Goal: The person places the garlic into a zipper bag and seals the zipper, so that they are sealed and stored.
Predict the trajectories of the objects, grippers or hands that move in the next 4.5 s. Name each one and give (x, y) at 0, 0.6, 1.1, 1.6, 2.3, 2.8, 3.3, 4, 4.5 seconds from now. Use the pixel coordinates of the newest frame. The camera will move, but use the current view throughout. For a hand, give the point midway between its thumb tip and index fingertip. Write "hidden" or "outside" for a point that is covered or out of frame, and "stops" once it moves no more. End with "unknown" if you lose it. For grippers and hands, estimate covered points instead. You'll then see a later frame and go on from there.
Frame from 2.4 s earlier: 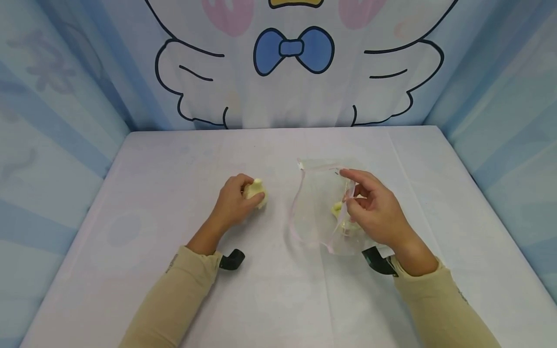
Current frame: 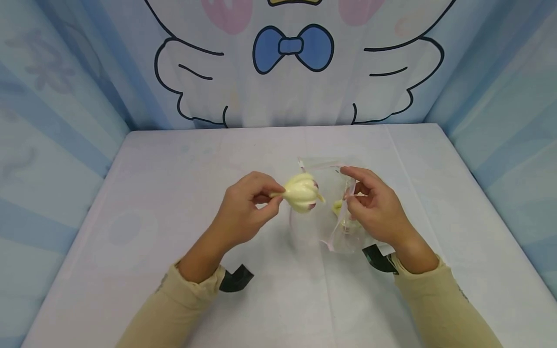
pale yellow garlic bulb: (302, 193) (313, 201) (316, 202) (322, 218) (328, 221) (331, 221) stops
left hand: (283, 196) (296, 204) (306, 211) (309, 219) (315, 218) (319, 218) (320, 214) (322, 210) (316, 207)

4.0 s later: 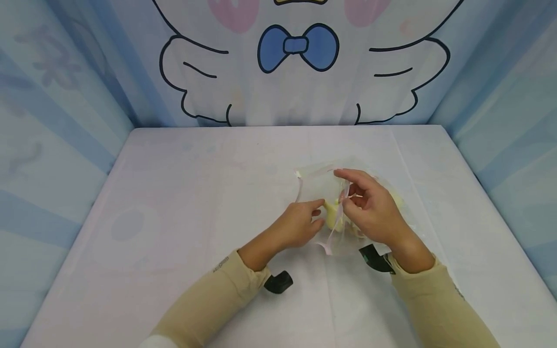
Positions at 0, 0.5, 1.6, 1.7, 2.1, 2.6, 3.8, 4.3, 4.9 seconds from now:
pale yellow garlic bulb: (336, 217) (336, 218) (337, 218) (337, 218) (333, 210) (332, 201) (335, 196) (332, 198) hidden
clear zipper bag with red print: (339, 205) hidden (342, 203) (342, 203) (339, 199) (335, 194) (334, 185) (335, 186) (341, 182)
left hand: (326, 210) (320, 207) (304, 172) (301, 170) (294, 163) (283, 161) (280, 181) (284, 186) (287, 189)

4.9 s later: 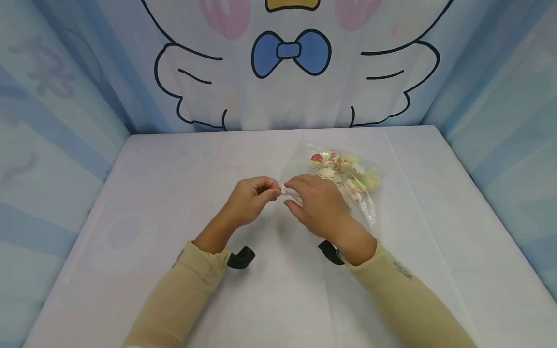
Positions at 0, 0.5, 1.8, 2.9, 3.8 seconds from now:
left hand: (282, 192) (283, 194) (275, 192) (270, 191) (267, 190)
right hand: (287, 194) (290, 195) (322, 206) (347, 215) (365, 218)

